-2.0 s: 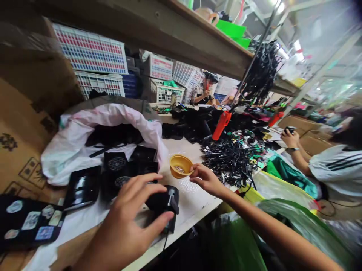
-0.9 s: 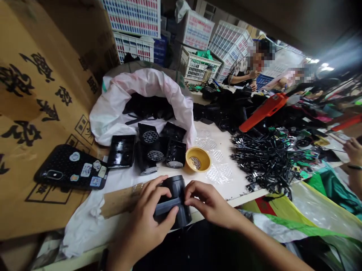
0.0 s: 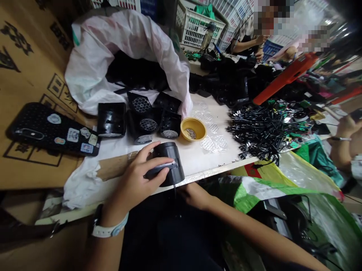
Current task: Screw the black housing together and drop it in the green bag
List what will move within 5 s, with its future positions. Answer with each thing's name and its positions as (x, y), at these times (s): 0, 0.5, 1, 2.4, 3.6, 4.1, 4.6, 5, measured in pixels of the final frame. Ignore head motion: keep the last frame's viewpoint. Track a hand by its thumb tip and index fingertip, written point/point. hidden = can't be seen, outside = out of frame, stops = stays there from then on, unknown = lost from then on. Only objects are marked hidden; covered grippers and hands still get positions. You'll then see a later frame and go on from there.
black plastic housing with cable: (168, 163) (164, 166) (164, 166) (160, 161) hidden hidden (164, 163) (162, 166)
orange electric screwdriver: (284, 78) (284, 78) (284, 78) (284, 78) (284, 78) (265, 81) (275, 117) (261, 145)
left hand: (165, 168)/(172, 161) (164, 169)/(172, 162) (161, 168)/(171, 161) (161, 169)/(165, 162) unknown
right hand: (182, 196)/(177, 200) (158, 194)/(155, 187) (189, 203)/(187, 204) (173, 169)/(173, 169) unknown

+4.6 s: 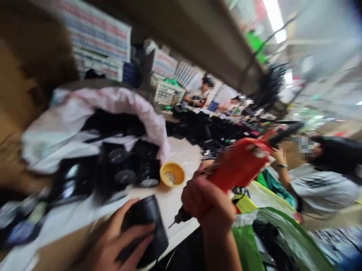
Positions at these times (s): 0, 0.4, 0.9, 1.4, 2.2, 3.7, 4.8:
black plastic housing with cable: (144, 230) (142, 236) (142, 236) (140, 239) (151, 266) hidden hidden
orange electric screwdriver: (232, 169) (241, 189) (241, 196) (240, 192) (218, 153) (232, 125) (232, 125)
green woven bag: (271, 245) (271, 245) (271, 245) (271, 245) (271, 245) outside outside
left hand: (144, 240)/(151, 230) (144, 241)/(154, 232) (145, 242)/(153, 223) (144, 241)/(149, 223) (150, 269)/outside outside outside
right hand: (199, 178)/(200, 174) (189, 197)/(194, 194) (181, 201)/(189, 198) (165, 214)/(177, 211) (221, 234)/(238, 187) unknown

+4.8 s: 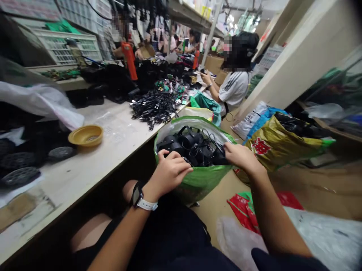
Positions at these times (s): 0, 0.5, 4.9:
yellow bowl of screws: (86, 137) (86, 137) (198, 131)
green woven bag: (195, 158) (194, 144) (213, 122)
left hand: (192, 169)/(191, 172) (93, 146)/(99, 153) (207, 135)/(191, 108)
right hand: (223, 149)/(223, 153) (160, 172)/(153, 171) (272, 128)/(256, 136)

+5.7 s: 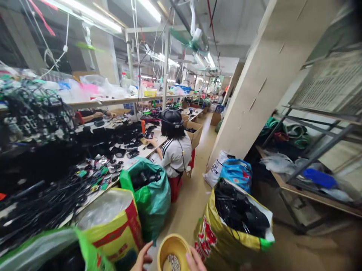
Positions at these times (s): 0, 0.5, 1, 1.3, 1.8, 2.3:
yellow bowl of screws: (159, 213) (198, 178) (210, 148) (209, 139) (208, 131) (206, 127)

